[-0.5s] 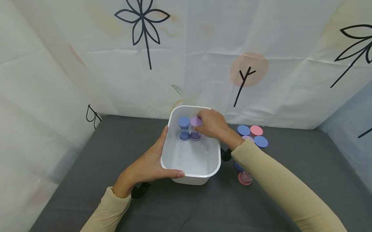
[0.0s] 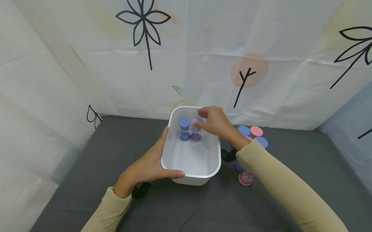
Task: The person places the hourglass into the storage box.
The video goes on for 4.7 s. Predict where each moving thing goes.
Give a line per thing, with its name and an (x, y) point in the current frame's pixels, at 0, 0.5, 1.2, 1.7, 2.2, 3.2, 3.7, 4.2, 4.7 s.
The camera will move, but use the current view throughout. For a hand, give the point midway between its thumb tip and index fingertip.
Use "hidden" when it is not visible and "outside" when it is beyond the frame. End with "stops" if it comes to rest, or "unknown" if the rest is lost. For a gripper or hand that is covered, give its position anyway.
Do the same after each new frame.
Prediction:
right hand: (195, 118) (199, 115) (219, 125) (239, 132) (262, 135) (268, 139) (262, 143) stops

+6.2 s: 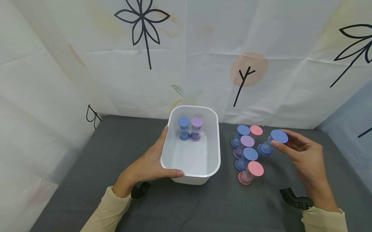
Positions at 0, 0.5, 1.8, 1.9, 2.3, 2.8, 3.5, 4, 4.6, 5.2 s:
blue hourglass: (271, 143) (273, 143) (248, 133) (244, 132) (229, 132) (210, 127) (190, 117) (182, 120) (180, 126) (181, 133)
right hand: (277, 138) (279, 137) (253, 127) (249, 126) (232, 126) (210, 121) (189, 110) (180, 112) (177, 120) (175, 128)

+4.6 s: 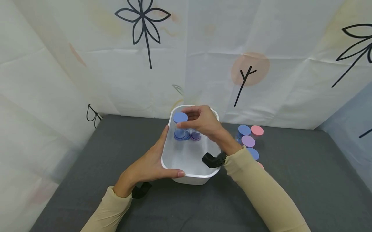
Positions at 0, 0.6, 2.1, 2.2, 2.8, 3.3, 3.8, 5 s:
blue hourglass: (181, 126) (181, 133) (183, 141) stops
right hand: (178, 120) (176, 128) (181, 135) (182, 136) (183, 136) (182, 136) (183, 137) (185, 126)

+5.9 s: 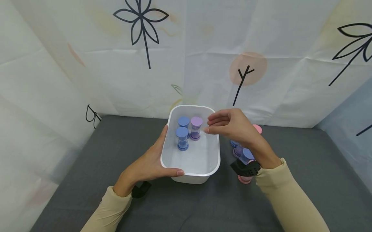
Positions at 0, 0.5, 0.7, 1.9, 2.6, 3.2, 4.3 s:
pink hourglass: (257, 130) (257, 130) (257, 130) (257, 130) (254, 132) (262, 128) (246, 123)
right hand: (206, 126) (226, 121) (237, 117) (257, 128) (255, 130) (268, 123) (254, 119)

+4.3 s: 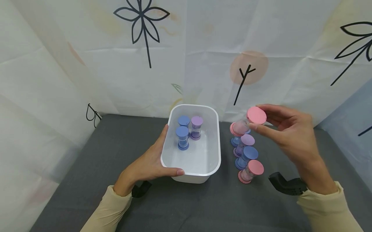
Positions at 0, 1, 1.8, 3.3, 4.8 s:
pink hourglass: (248, 122) (209, 129) (201, 132) (196, 137) (195, 139)
right hand: (255, 119) (212, 125) (198, 128) (194, 134) (193, 134)

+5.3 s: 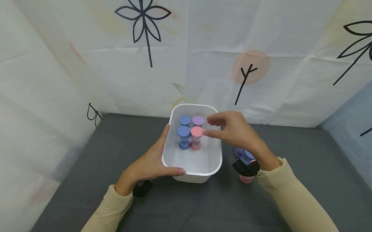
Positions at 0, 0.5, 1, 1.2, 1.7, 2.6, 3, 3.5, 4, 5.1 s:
pink hourglass: (248, 176) (248, 176) (248, 176) (248, 176) (248, 176) (254, 173) (253, 173) (257, 173) (258, 164) (216, 143)
right hand: (205, 127) (225, 128) (247, 139) (255, 145) (262, 162) (258, 169) (257, 170) (260, 170) (266, 163) (220, 136)

